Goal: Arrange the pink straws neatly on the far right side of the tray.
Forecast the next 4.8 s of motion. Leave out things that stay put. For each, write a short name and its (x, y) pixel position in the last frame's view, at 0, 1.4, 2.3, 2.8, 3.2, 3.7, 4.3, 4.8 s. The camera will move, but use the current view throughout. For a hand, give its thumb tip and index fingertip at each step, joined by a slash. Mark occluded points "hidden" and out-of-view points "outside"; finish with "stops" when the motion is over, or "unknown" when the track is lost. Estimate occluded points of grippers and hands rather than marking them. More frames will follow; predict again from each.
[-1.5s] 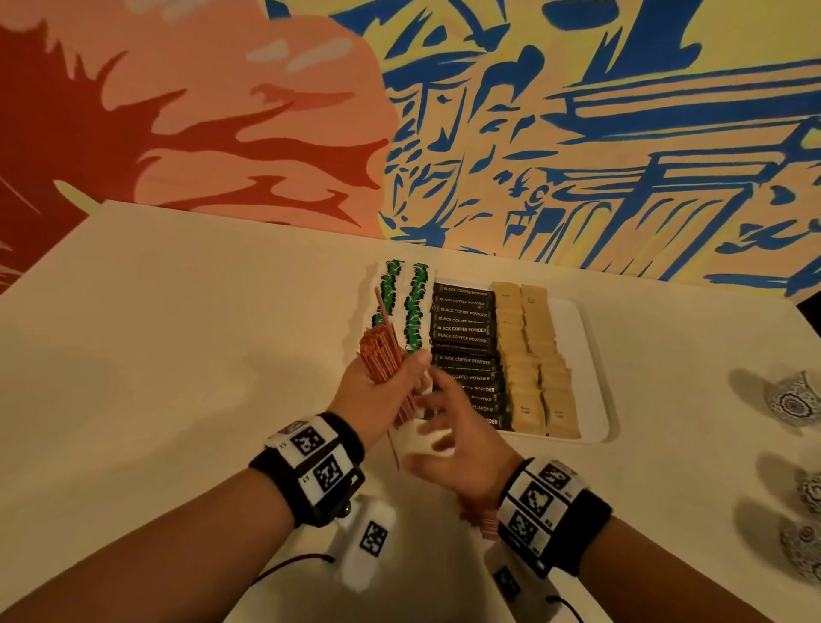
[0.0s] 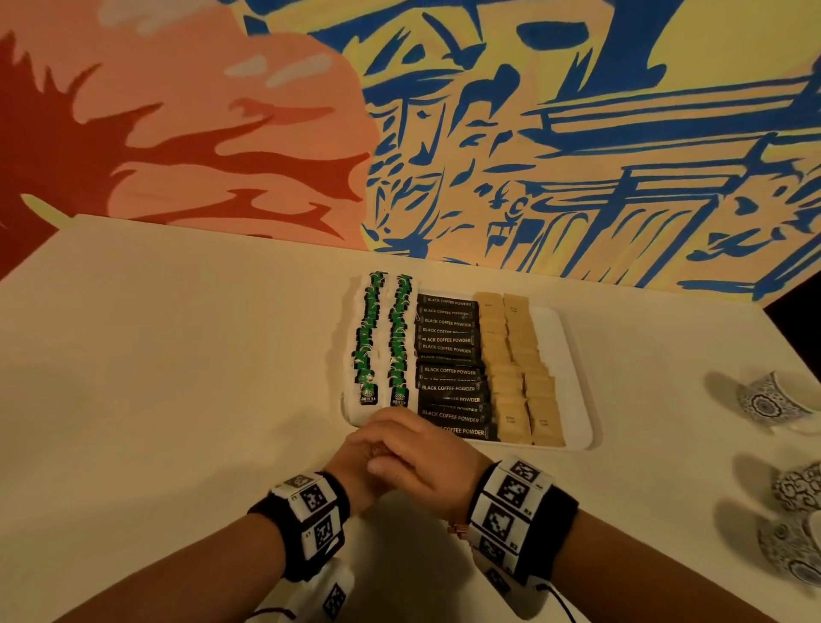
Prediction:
bundle of pink straws: hidden hidden hidden hidden hidden (467, 409) (561, 343) (554, 325)
left hand: (409, 465)/(418, 461) (434, 408)/(413, 410) (431, 425)/(431, 431) (431, 449)/(434, 450) (424, 453)/(414, 444) (476, 355)/(455, 373) (541, 347)/(541, 358) (547, 356)/(546, 325)
right hand: (367, 462)/(349, 438) (356, 447)/(354, 417) (422, 465)/(407, 472) unknown

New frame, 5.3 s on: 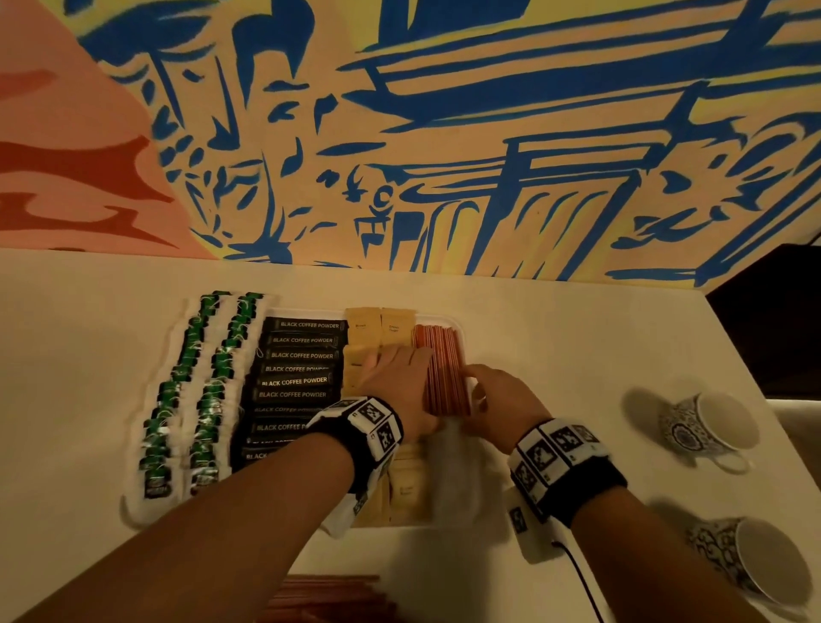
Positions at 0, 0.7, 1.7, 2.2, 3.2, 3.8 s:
bundle of pink straws: (326, 601) (326, 601) (326, 601) outside (318, 600) (304, 615)
left hand: (444, 413)/(435, 351) (438, 398)/(430, 340) outside/(290, 540) outside/(278, 570) (309, 576)/(316, 535) (294, 601)/(305, 559)
right hand: (461, 422)/(458, 373) (445, 412)/(454, 353) outside/(440, 578) outside/(405, 597) (309, 612)/(328, 551) (297, 619)/(317, 557)

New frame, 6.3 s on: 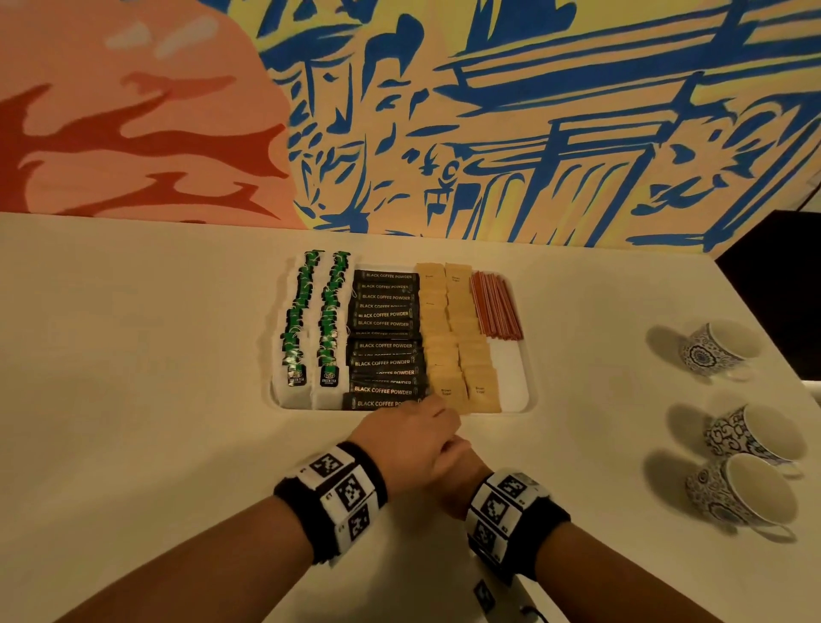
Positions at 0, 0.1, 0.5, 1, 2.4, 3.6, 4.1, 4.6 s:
bundle of pink straws: hidden hidden (475, 379) (503, 347) (511, 364) stops
left hand: (471, 433)/(457, 420) (474, 433)/(451, 423) (501, 319)/(466, 341) (496, 342)/(500, 339) (487, 339)/(504, 310) (364, 438)/(355, 406) (387, 431)/(370, 401) (476, 365)/(484, 315)

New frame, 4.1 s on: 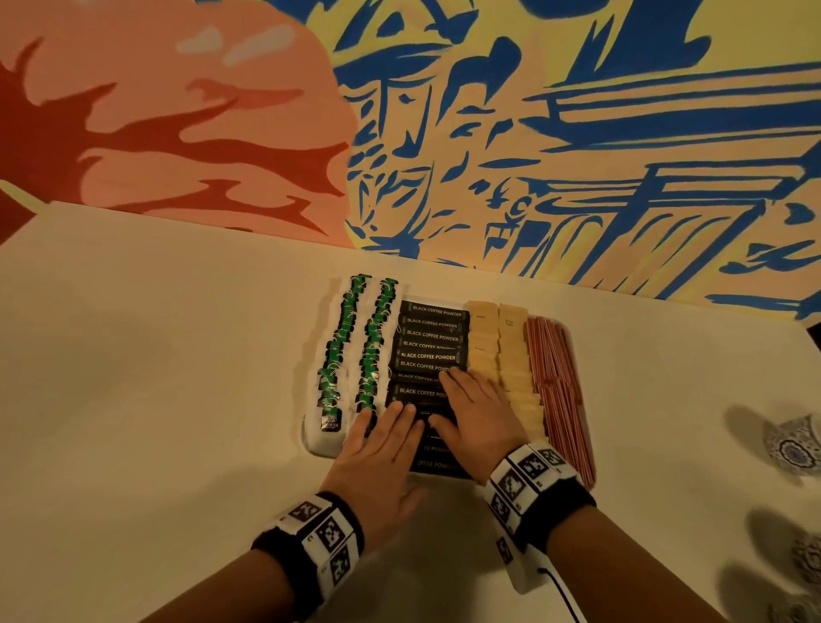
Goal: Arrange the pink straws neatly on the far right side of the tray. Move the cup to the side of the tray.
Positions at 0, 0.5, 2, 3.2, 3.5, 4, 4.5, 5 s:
white tray of sachets: (446, 383) (446, 383) (449, 384) (390, 325) stops
blue patterned cup: (808, 557) (808, 557) (808, 557) (808, 557) (808, 557) (808, 557) (808, 557) outside
left hand: (423, 497)/(405, 452) (529, 433)/(542, 375) (304, 433)/(302, 423) (248, 374)/(253, 364) (246, 374)/(258, 369) (259, 426)/(261, 412) (648, 592)/(629, 517) outside
right hand: (433, 407)/(442, 364) (585, 424)/(590, 400) (590, 480)/(587, 466) (509, 398)/(522, 390) (515, 403)/(521, 395) (525, 463)/(519, 438) (725, 533)/(716, 497) outside

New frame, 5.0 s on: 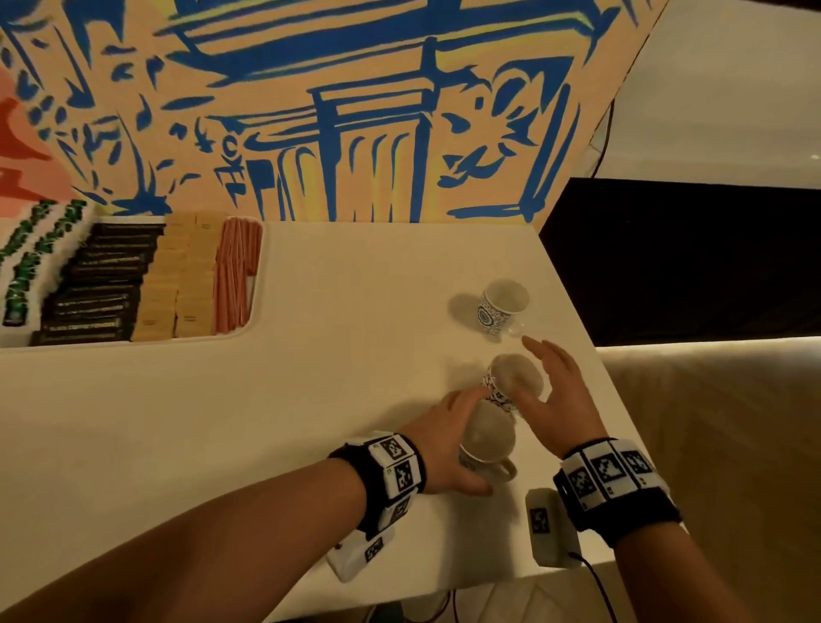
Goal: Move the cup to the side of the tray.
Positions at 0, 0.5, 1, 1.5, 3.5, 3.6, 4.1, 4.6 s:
blue patterned cup: (486, 437) (417, 397) (223, 372) (182, 377) (178, 389) (190, 381) (304, 268) (306, 274)
blue patterned cup: (512, 382) (492, 380) (313, 362) (269, 360) (285, 221) stops
left hand: (495, 489)/(488, 387) (432, 423)/(415, 355) (219, 396)/(200, 330) (162, 407)/(137, 323) (152, 387)/(164, 338) (162, 388)/(170, 330) (289, 277)/(280, 239) (291, 279)/(276, 247)
right hand: (505, 385)/(524, 338) (474, 402)/(504, 347) (281, 385)/(306, 321) (228, 384)/(268, 316) (305, 247)/(316, 240) (284, 272)/(282, 266) (304, 265)/(297, 254) (306, 269)/(294, 257)

